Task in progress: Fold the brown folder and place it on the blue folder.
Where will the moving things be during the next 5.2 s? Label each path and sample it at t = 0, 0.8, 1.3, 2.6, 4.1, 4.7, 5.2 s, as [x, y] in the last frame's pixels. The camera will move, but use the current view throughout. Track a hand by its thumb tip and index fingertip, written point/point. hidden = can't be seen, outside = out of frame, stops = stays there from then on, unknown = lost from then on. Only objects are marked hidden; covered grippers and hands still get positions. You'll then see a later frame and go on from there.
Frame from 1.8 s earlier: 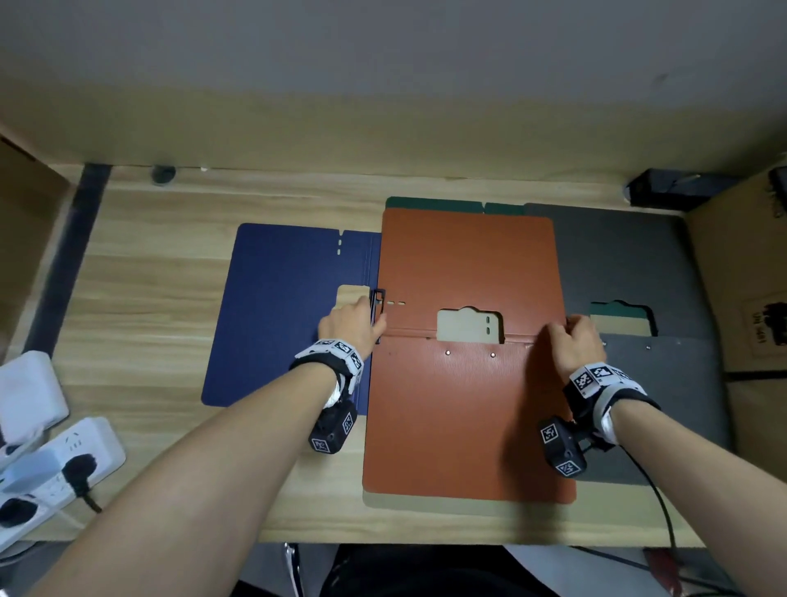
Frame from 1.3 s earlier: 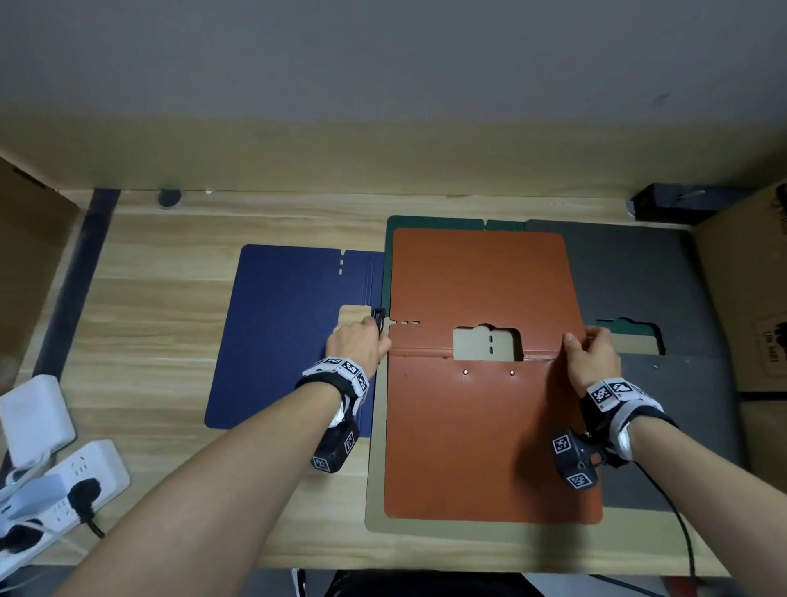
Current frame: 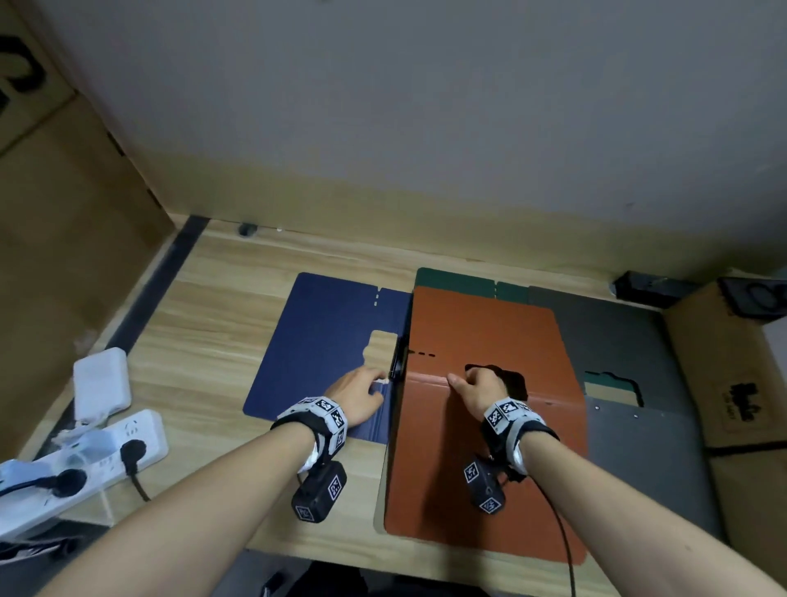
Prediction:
brown folder: [486, 412] [405, 346] [426, 280] [413, 391] [401, 401] [418, 396] [503, 418]
left hand: [375, 390]/[385, 375] [320, 377]/[369, 339] [355, 267]/[375, 273] [362, 325]/[349, 313] [290, 405]/[274, 387] [333, 349]/[311, 362] [494, 353]/[460, 367]
right hand: [450, 373]/[466, 386] [410, 415]/[432, 341] [474, 297]/[473, 296] [438, 333]/[445, 327] [434, 450]/[438, 398] [452, 409]/[453, 395] [537, 404]/[531, 417]

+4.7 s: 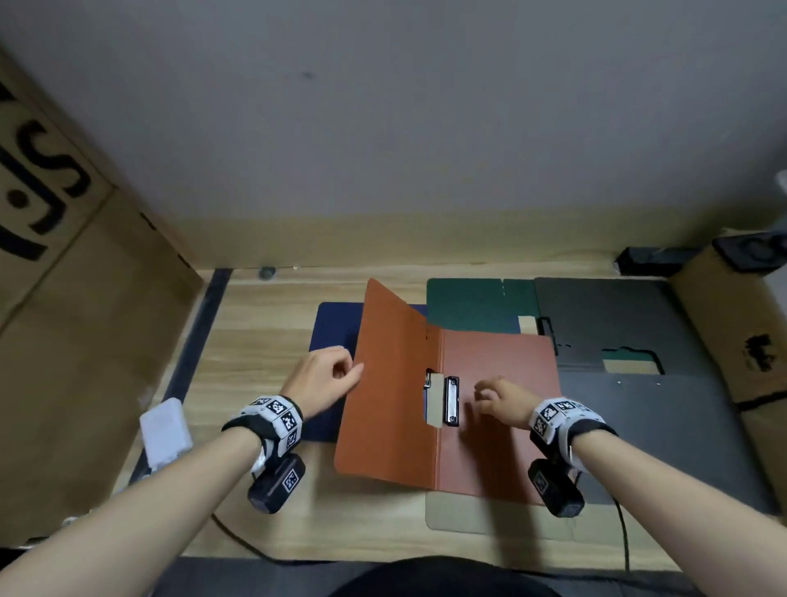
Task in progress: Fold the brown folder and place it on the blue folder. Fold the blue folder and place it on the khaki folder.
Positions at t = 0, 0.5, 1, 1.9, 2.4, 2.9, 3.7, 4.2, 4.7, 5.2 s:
brown folder: [443, 396] [521, 403] [506, 404] [504, 393] [502, 384] [504, 371] [494, 368] stops
blue folder: [332, 338] [332, 338] [332, 338] [332, 338] [332, 338] [368, 343] [352, 365] [339, 369] [315, 348] [333, 344]
left hand: [360, 366]/[343, 382] [503, 346]/[475, 363] [445, 394]/[452, 390] [432, 393]/[433, 391] [426, 367]/[410, 379] [426, 360]/[413, 371] [328, 387]/[324, 385] [287, 416]/[284, 430] [243, 382]/[227, 386] [307, 319]/[311, 346]
right hand: [477, 404]/[476, 391] [553, 386]/[551, 398] [558, 398]/[563, 409] [546, 373]/[563, 379] [511, 365]/[519, 336] [456, 376]/[439, 348] [435, 388]/[417, 369] [410, 422]/[398, 386] [365, 402]/[354, 369] [399, 338]/[396, 333]

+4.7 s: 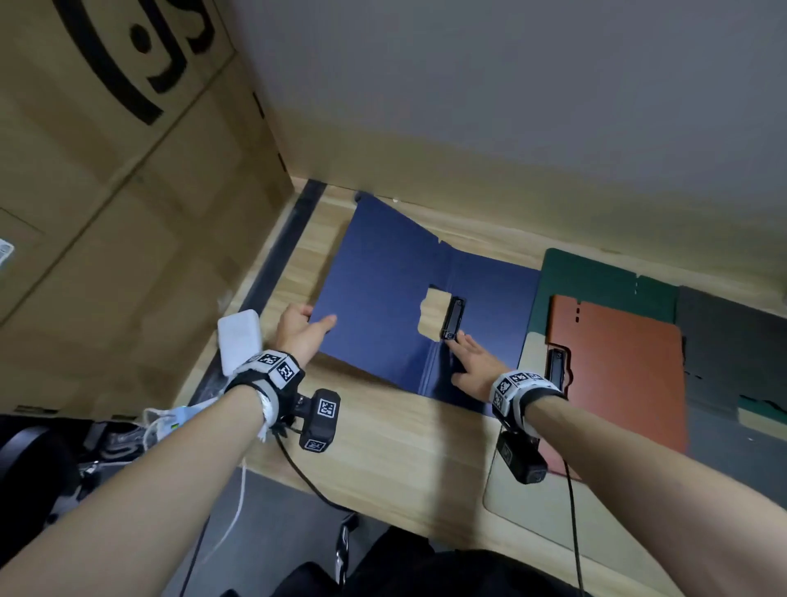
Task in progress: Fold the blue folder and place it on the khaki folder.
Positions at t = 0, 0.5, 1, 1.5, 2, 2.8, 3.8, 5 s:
brown folder: [615, 379] [615, 379] [615, 379] [615, 379] [615, 379] hidden [598, 490] [404, 373]
blue folder: [428, 308] [479, 322] [497, 327] [434, 338] [454, 337] [613, 392] [606, 396] [434, 303]
left hand: [335, 318]/[317, 317] [438, 276]/[436, 309] [428, 354]/[423, 350] [391, 351]/[366, 371] [415, 359]/[387, 342] [559, 400]/[548, 399] [566, 397]/[550, 408] [379, 304]/[382, 296]
right hand: [456, 376]/[448, 335] [523, 322]/[515, 313] [556, 339]/[546, 328] [475, 362]/[485, 349] [504, 367]/[512, 351] [684, 414]/[694, 394] [676, 396]/[677, 403] [474, 302]/[485, 307]

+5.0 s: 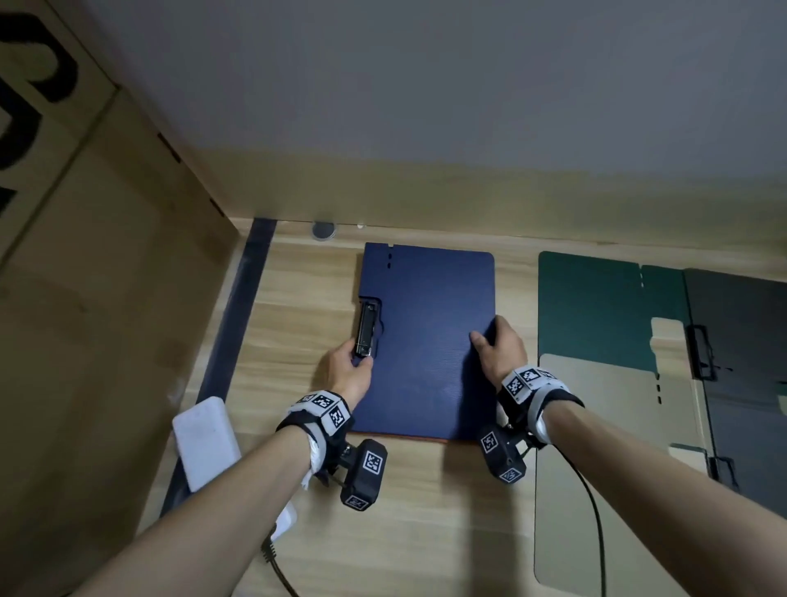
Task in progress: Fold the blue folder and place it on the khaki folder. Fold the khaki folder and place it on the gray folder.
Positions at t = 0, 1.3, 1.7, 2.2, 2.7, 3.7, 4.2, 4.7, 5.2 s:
brown folder: [412, 439] [417, 410] stops
blue folder: [427, 338] [411, 316] [404, 318] stops
khaki folder: [627, 455] [627, 455] [627, 455] [627, 455] [627, 455] [614, 473] [617, 481] [610, 484] [602, 483]
gray folder: [744, 400] [744, 400] [744, 400] [744, 400] [744, 400] [743, 405] [740, 400] [761, 409] [756, 408]
left hand: [365, 358]/[365, 346] [378, 342]/[362, 297] [497, 403]/[495, 359] [618, 470]/[617, 433] [687, 491]/[672, 482] [692, 484]/[664, 490] [669, 478]/[634, 485] [536, 470]/[494, 445] [535, 428]/[514, 424]
right hand: [473, 333]/[486, 335] [505, 351]/[505, 327] [645, 426]/[632, 406] [775, 463]/[759, 431] [745, 449]/[748, 412] [719, 447]/[727, 406] [720, 448]/[731, 407] [696, 473]/[697, 427] [698, 475]/[673, 416]

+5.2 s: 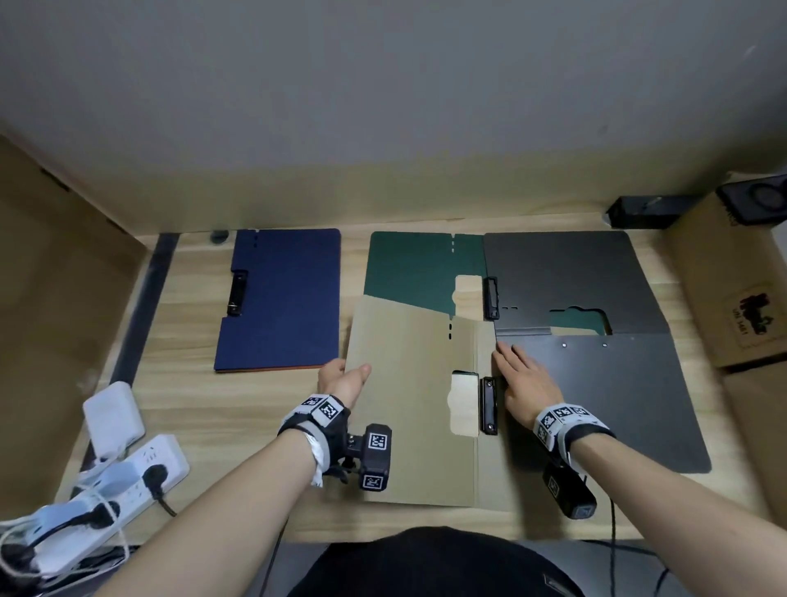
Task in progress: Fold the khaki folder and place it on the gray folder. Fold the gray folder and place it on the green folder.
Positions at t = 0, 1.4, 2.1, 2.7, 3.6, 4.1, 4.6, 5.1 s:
khaki folder: [428, 404] [311, 376] [382, 375] [388, 368] [288, 292] [282, 293] [282, 306] [284, 311]
left hand: [370, 367]/[360, 368] [225, 323]/[225, 330] [350, 352]/[352, 362] [359, 367]/[343, 371] [252, 304]/[242, 292] [250, 301]/[234, 288] [250, 317]/[236, 305] [343, 318]/[349, 296]
right hand: [512, 390]/[496, 348] [379, 366]/[391, 338] [437, 354]/[442, 344] [429, 363]/[447, 349] [322, 308]/[347, 285] [327, 313]/[343, 291] [332, 321]/[344, 299] [507, 332]/[516, 312]

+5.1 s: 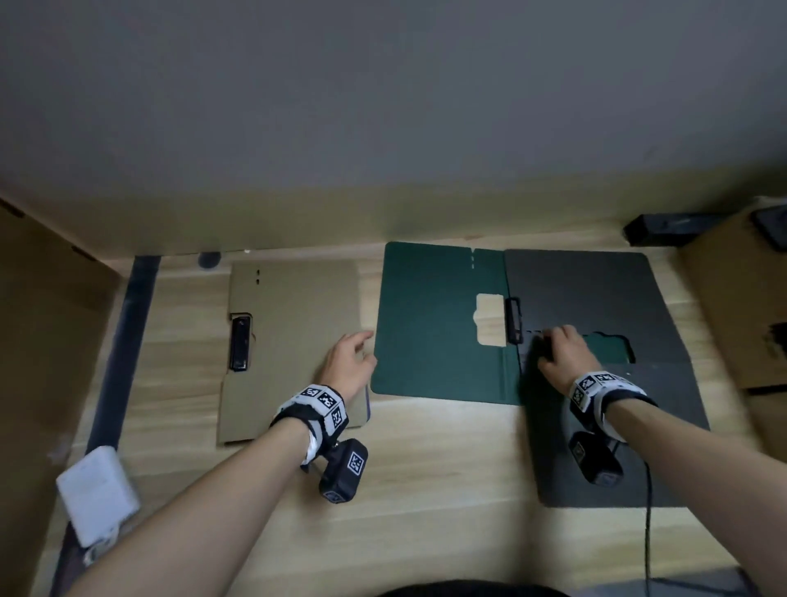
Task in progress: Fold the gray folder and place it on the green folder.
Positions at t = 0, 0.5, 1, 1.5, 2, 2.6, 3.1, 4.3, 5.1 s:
gray folder: [603, 364] [595, 366] [593, 364] [589, 365] [595, 368] [602, 385] [604, 376] [494, 380] [510, 292]
left hand: [370, 357]/[372, 330] [430, 418]/[421, 378] [446, 396]/[435, 396] [523, 336]/[495, 336] [519, 334]/[506, 343] [520, 338]/[497, 340] [504, 375]/[529, 324] [429, 418]/[423, 405] [480, 231]/[453, 233]
right hand: [544, 363]/[548, 340] [565, 363]/[579, 365] [555, 361]/[581, 368] [555, 359]/[580, 366] [562, 360]/[581, 362] [574, 375]/[594, 380] [573, 387]/[592, 380] [559, 508]/[542, 409] [657, 262]/[645, 248]

